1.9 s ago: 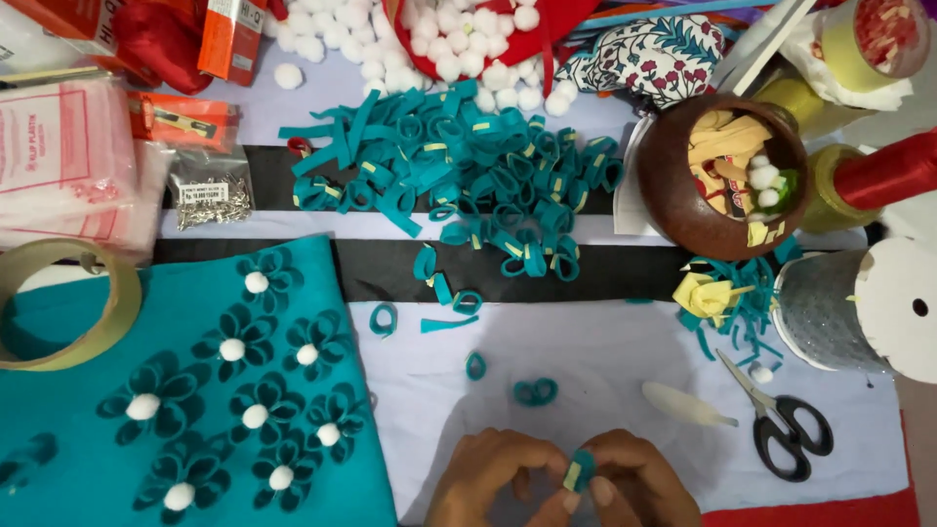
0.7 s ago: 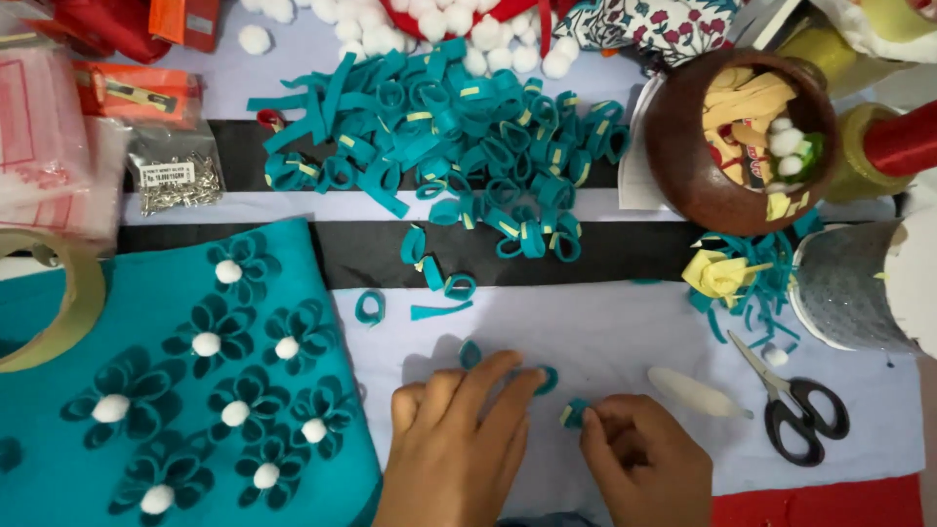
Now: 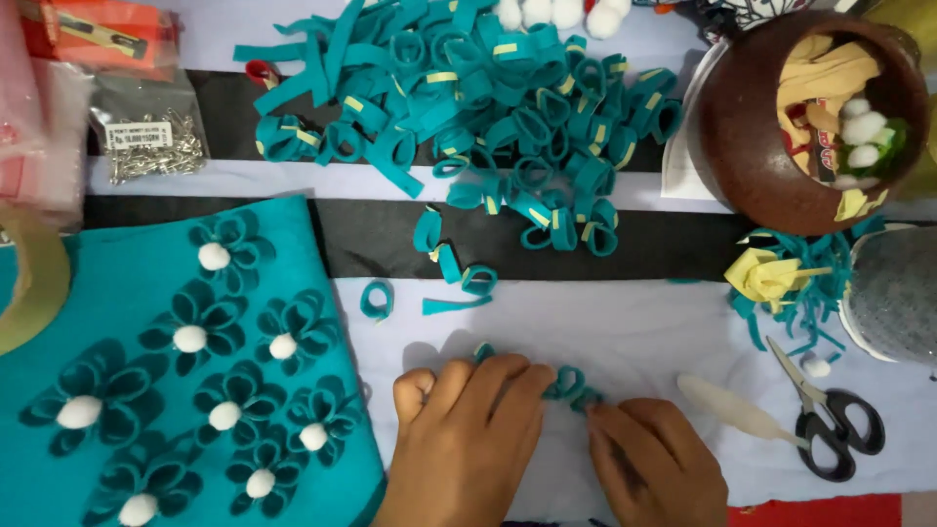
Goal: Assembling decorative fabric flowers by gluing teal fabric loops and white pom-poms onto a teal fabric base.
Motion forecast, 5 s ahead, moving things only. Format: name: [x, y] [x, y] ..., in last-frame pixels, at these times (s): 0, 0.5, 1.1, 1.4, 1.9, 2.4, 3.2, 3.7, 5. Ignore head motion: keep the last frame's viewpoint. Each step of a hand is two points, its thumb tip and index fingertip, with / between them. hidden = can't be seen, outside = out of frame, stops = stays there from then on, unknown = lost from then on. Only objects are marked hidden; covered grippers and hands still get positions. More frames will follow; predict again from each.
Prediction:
teal fabric loop flower cluster: [562, 382] [581, 420] [590, 437] [594, 440] [589, 443] [585, 442] [585, 452] [600, 473] [608, 513]
teal fabric loop: [587, 400] [612, 433] [617, 446] [617, 447] [610, 447] [604, 440] [602, 454] [623, 474] [636, 503]
left hand: [531, 388]/[547, 370] [540, 422]/[559, 414] [550, 432]/[567, 438] [557, 435]/[569, 445] [547, 462]/[564, 446] [560, 471]/[566, 452] [550, 468]/[566, 461] [580, 494]/[577, 489] [581, 521]/[577, 521]
right hand: [598, 424]/[595, 414] [613, 458]/[608, 453] [595, 482]/[613, 466] [583, 475]/[612, 469] [651, 464]/[655, 432] [611, 452]/[610, 418] [615, 449]/[612, 433] [655, 489]/[639, 429] [671, 519]/[666, 445]

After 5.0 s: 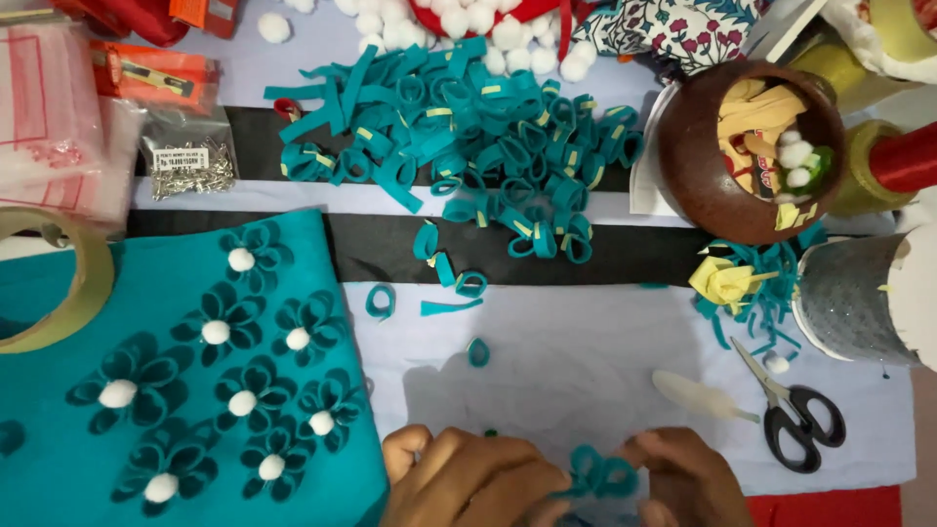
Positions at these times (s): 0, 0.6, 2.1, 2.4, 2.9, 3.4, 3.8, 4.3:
teal fabric loop flower cluster: [587, 471] [549, 413] [547, 412] [575, 403] [534, 399] stops
teal fabric loop: [616, 477] [572, 427] [568, 424] [600, 414] [556, 400] stops
left hand: [563, 477]/[560, 478] [509, 427]/[509, 400] [479, 448]/[504, 430] [499, 458]/[526, 459] [499, 447]/[501, 427] [515, 430]/[510, 394] [517, 422]/[513, 394] [523, 431]/[511, 395]
right hand: [650, 496]/[645, 432] [609, 454]/[611, 439] [567, 441]/[567, 430] [602, 429]/[595, 428] [582, 424]/[580, 413] [567, 424]/[578, 379] [566, 427]/[572, 385] [572, 433]/[572, 406]

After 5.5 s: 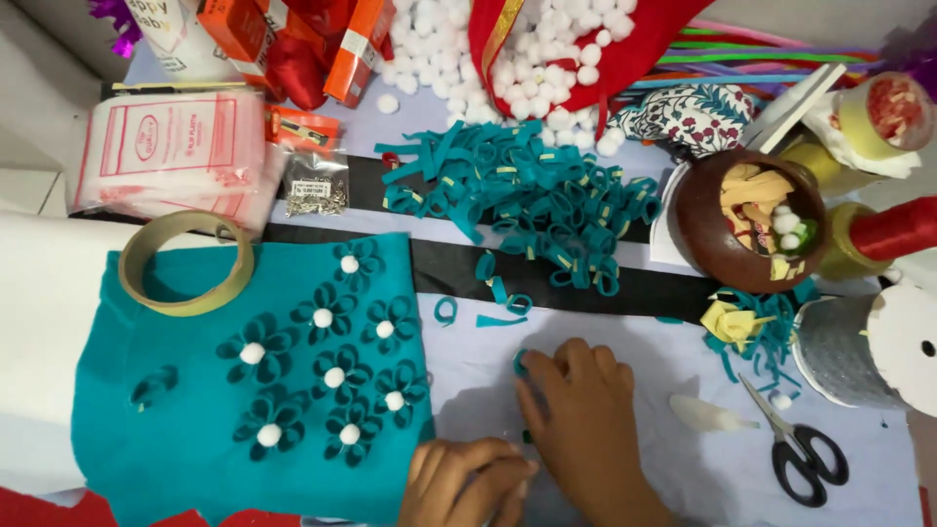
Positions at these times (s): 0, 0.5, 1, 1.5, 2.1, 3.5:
teal fabric loop: hidden [599, 407] [599, 407] [599, 407] [599, 407] [605, 426]
teal fabric loop: [521, 365] [593, 470] [623, 475] [635, 472] [600, 445] [616, 430]
left hand: [522, 466]/[535, 466] [567, 461]/[571, 439] [616, 463]/[617, 463] [627, 478]/[623, 455] [561, 434]/[569, 428] [564, 407]/[562, 383]
right hand: [522, 387]/[527, 363] [611, 484]/[602, 483] [621, 505]/[622, 509] [642, 500]/[637, 497] [593, 476]/[601, 453] [621, 456]/[620, 446]

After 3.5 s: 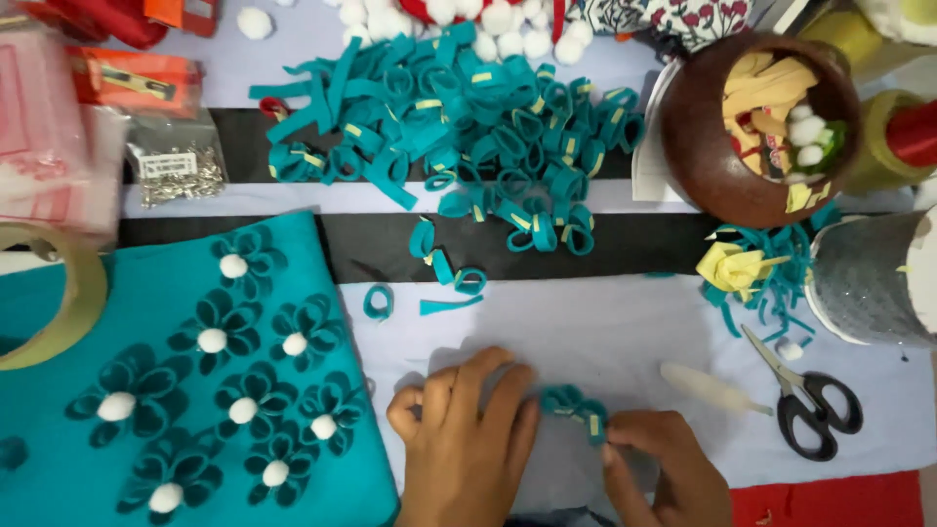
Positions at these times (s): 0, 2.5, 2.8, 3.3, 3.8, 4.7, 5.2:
teal fabric loop: hidden [518, 292] [590, 289] [580, 353] [628, 450] [579, 499] [594, 485]
teal fabric loop: hidden [524, 316] [576, 318] [545, 361] hidden hidden hidden
left hand: [532, 402]/[528, 375] [500, 444]/[518, 442] [520, 427]/[527, 404] [532, 382]/[535, 347] [505, 420]/[527, 400] [576, 504]/[579, 486] outside/[582, 450]
right hand: [605, 448]/[603, 436] [547, 284]/[537, 295] [615, 280]/[605, 280] [600, 347]/[591, 349] [663, 448]/[638, 446] [608, 501]/[601, 490] [627, 509]/[623, 492]

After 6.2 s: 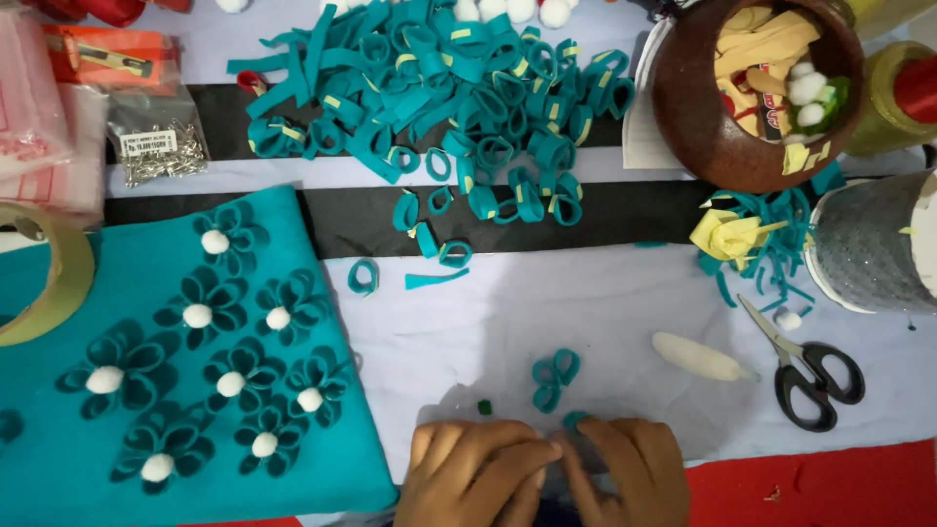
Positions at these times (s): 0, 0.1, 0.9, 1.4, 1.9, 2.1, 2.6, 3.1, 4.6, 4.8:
teal fabric loop flower cluster: [553, 378] [553, 378] [547, 385] [529, 386] [532, 385] [530, 386] [534, 384] [526, 378] [511, 377] [511, 377]
teal fabric loop: [575, 422] [580, 422] [588, 431] [567, 415] [549, 407] [548, 407] [557, 406] [592, 420] [546, 470] [549, 470]
left hand: [539, 456]/[555, 448] [530, 454]/[547, 443] [531, 418]/[526, 396] [513, 420]/[503, 401] [515, 419]/[513, 399] [515, 415]/[510, 400] [518, 416]/[510, 395] [499, 401]/[506, 386] [526, 475]/[526, 459] [530, 475]/[531, 470]
right hand: [557, 433]/[581, 428] [566, 434]/[586, 431] [591, 445]/[595, 446] [573, 440]/[572, 427] [561, 424]/[551, 425] [554, 428]/[549, 422] [565, 436]/[564, 418] [612, 453]/[595, 430] [575, 472]/[557, 482] [573, 463]/[557, 483]

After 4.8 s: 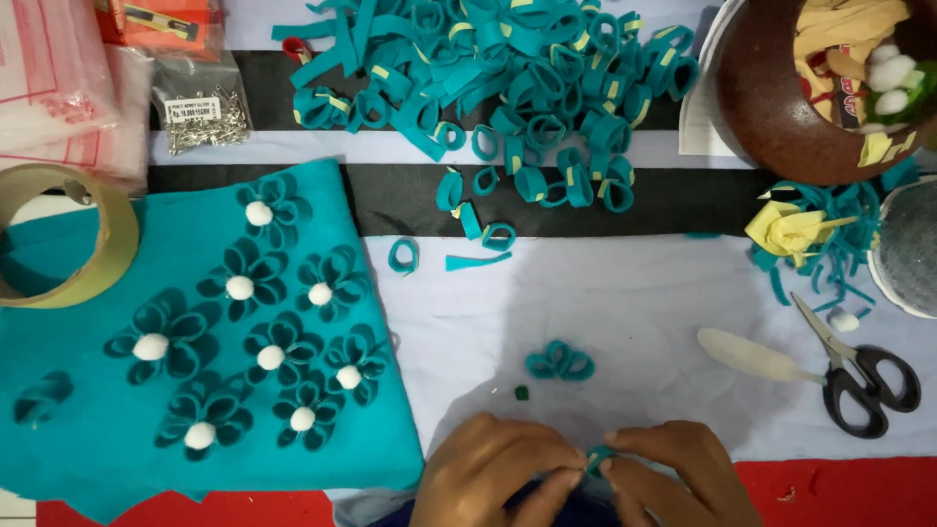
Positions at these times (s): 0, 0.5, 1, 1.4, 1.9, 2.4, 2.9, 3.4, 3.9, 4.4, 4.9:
teal fabric loop: [597, 460] [582, 419] [587, 419] [571, 396] [573, 392] [577, 395] [579, 394] [578, 396] [620, 446] [622, 443] [640, 445]
small white glue bottle: [751, 357] [751, 357] [751, 357] [751, 357] [751, 357] [751, 357] [751, 357] [751, 357] [751, 357] [751, 357] [792, 399]
left hand: [578, 463]/[579, 458] [544, 428]/[550, 419] [535, 416]/[535, 402] [538, 389]/[530, 365] [540, 390]/[526, 366] [555, 398]/[535, 366] [571, 393]/[549, 367] [544, 408]/[536, 398] [616, 463]/[606, 429] [625, 448]/[607, 426] [638, 454]/[624, 428]
right hand: [620, 454]/[602, 473] [586, 446]/[593, 425] [593, 439]/[591, 424] [583, 417]/[579, 402] [571, 415]/[576, 396] [595, 421]/[602, 400] [592, 414]/[586, 401] [588, 420]/[585, 404] [629, 449]/[633, 473] [709, 386]/[796, 345] [753, 407]/[744, 390]

